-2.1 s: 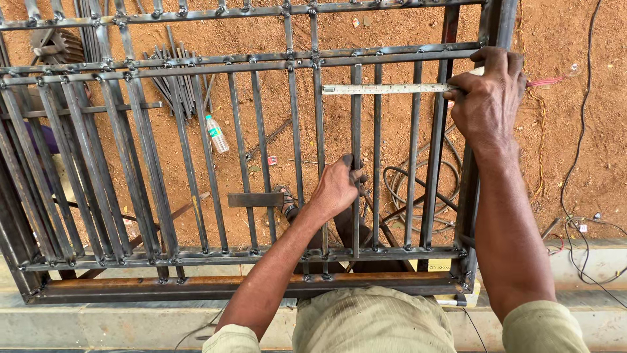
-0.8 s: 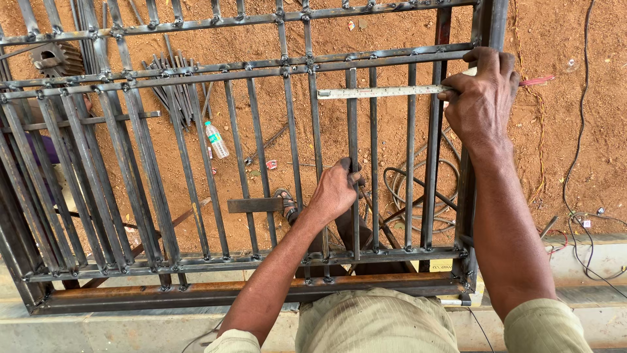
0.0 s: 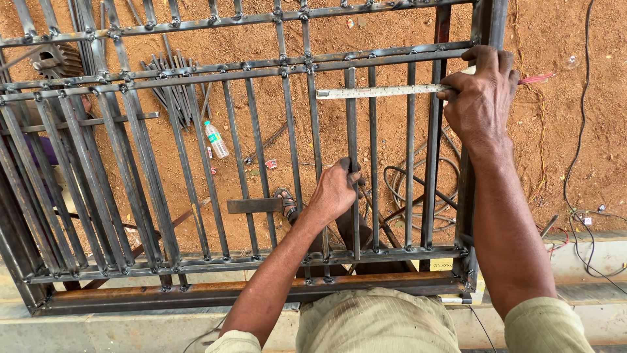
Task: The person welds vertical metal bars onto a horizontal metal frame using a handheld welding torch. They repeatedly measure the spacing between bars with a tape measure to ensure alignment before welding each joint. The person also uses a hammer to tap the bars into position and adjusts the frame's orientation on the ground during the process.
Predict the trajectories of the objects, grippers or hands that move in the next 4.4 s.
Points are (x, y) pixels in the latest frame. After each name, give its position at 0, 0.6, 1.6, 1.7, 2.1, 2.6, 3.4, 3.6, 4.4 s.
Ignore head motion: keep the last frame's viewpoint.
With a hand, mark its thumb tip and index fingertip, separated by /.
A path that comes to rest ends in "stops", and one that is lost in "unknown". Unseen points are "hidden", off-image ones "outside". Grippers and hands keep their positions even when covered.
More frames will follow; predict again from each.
blue tape measure: (415, 89) (417, 89) (416, 89) (416, 89) (415, 88) (415, 87) (417, 81) (416, 78) (438, 86)
right hand: (442, 91)/(446, 85) (445, 90)/(447, 86) (443, 91)/(447, 86) (444, 90)/(446, 86) (445, 88)/(447, 83) (444, 87)/(447, 82) (442, 84)/(448, 76) (442, 81)/(448, 73) (421, 100)/(426, 76)

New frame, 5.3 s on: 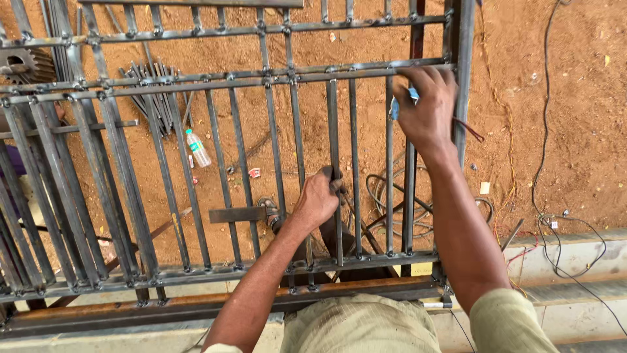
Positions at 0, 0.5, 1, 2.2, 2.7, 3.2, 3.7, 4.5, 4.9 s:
blue tape measure: (402, 101) (413, 93) (413, 93) (413, 93) (413, 93) (413, 93) (413, 93) (413, 93) (408, 99)
left hand: (327, 192)/(335, 181) (336, 185)/(339, 180) (337, 181)/(339, 175) (335, 172)/(337, 169) (334, 178)/(335, 167) (331, 170)/(336, 165) (343, 173)/(346, 168) (344, 171)/(346, 173) (343, 173)/(346, 173)
right hand: (393, 86)/(397, 71) (329, 74)/(325, 68) (332, 66)/(323, 64) (327, 63)/(324, 48) (325, 64)/(324, 52) unknown

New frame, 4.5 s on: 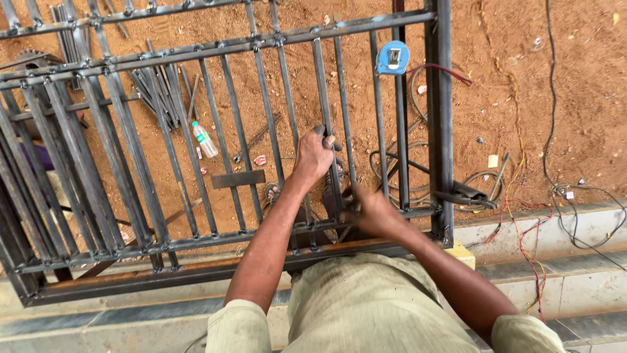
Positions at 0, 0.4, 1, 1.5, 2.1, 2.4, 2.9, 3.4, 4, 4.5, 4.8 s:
blue tape measure: (393, 59) (388, 64) (494, 282) (414, 200) (395, 54) (383, 50) (379, 48) (378, 46) (381, 44) (398, 64) (392, 69)
short square steel bar: (327, 129) (331, 133) (333, 143) (337, 140) (338, 131) stops
left hand: (332, 138)/(334, 140) (330, 141)/(334, 142) (336, 150)/(338, 147) (336, 154)/(340, 147) (333, 148)/(339, 138) (336, 143)/(340, 141) (335, 144)/(341, 140) (334, 142)/(340, 143) (339, 138)/(342, 142) (337, 140)/(340, 141) (335, 146)/(341, 142)
right hand: (348, 205)/(353, 186) (384, 82)/(399, 35) (484, 333)/(427, 276) (420, 221)/(400, 209) (415, 52)/(416, 48) (400, 47)/(402, 44) (396, 46)/(396, 40) (398, 43)/(395, 38) (402, 42)/(398, 37) (393, 68)/(391, 56) (394, 66)/(393, 47)

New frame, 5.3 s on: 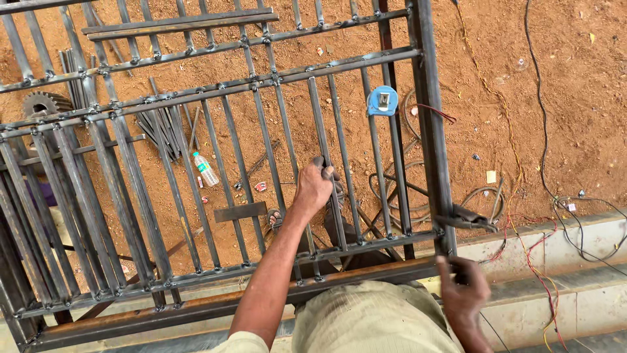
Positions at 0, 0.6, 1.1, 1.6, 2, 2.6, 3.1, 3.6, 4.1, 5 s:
short square steel bar: (326, 162) (328, 163) (333, 168) (333, 166) (334, 167) (335, 169) (332, 165) (330, 167) (335, 166) (338, 170)
black welding electrode holder: (469, 219) (469, 219) (469, 219) (469, 219) (469, 219) (469, 219) (469, 219) (470, 223) (499, 145) (363, 124)
left hand: (330, 168)/(333, 170) (333, 171)/(336, 173) (335, 179)/(339, 171) (334, 177)/(338, 170) (337, 176)/(340, 172) (340, 176)/(342, 173) (337, 172)/(340, 172) (334, 174)/(337, 174) (335, 178)/(342, 175) (343, 176)/(343, 178)
right hand: (438, 257)/(450, 255) (405, 216)/(413, 206) (316, 81)/(312, 74) (316, 79)/(312, 73) (319, 80)/(312, 75) (324, 80)/(318, 72) (433, 243)/(441, 242) (439, 229)/(462, 212) (455, 168)/(514, 130) (350, 154)/(371, 101)

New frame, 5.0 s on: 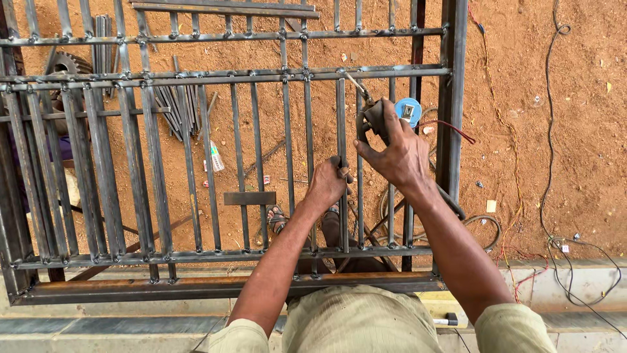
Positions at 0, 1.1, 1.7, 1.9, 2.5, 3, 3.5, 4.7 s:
black welding electrode holder: (376, 118) (376, 119) (375, 119) (375, 119) (377, 120) (392, 122) (466, 225) (483, 241)
left hand: (346, 169)/(346, 172) (346, 169)/(347, 170) (346, 168)/(347, 169) (344, 170)/(347, 168) (346, 170)/(346, 169) (341, 175)/(345, 168) (340, 171)/(342, 172) (331, 163)/(334, 161)
right hand: (358, 146)/(388, 97) (359, 149)/(386, 99) (359, 150)/(387, 100) (360, 149)/(386, 100) (360, 149)/(383, 102) (372, 146)/(404, 101) (435, 220)/(471, 211) (378, 133)/(404, 95)

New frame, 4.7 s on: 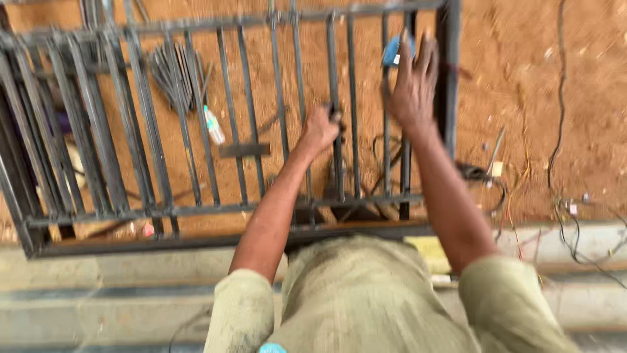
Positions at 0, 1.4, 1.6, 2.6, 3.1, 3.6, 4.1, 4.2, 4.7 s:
blue tape measure: (396, 51) (399, 225) (404, 234) (390, 211) (419, 177) (410, 170) stops
short square steel bar: (335, 110) (351, 124) (348, 121) (366, 133) (366, 133) (364, 125) (366, 127) (365, 127) (368, 131)
left hand: (336, 120)/(339, 119) (350, 143)/(338, 131) (344, 191)/(329, 161) (369, 184)/(361, 194) (343, 133)/(331, 130) (363, 126)/(347, 120) (366, 131)/(353, 131) stops
right hand: (382, 84)/(407, 38) (377, 202)/(382, 201) (381, 207)/(386, 209) (370, 210)/(384, 184) (439, 177)/(433, 168) (434, 168)/(429, 162) (433, 166)/(423, 161) stops

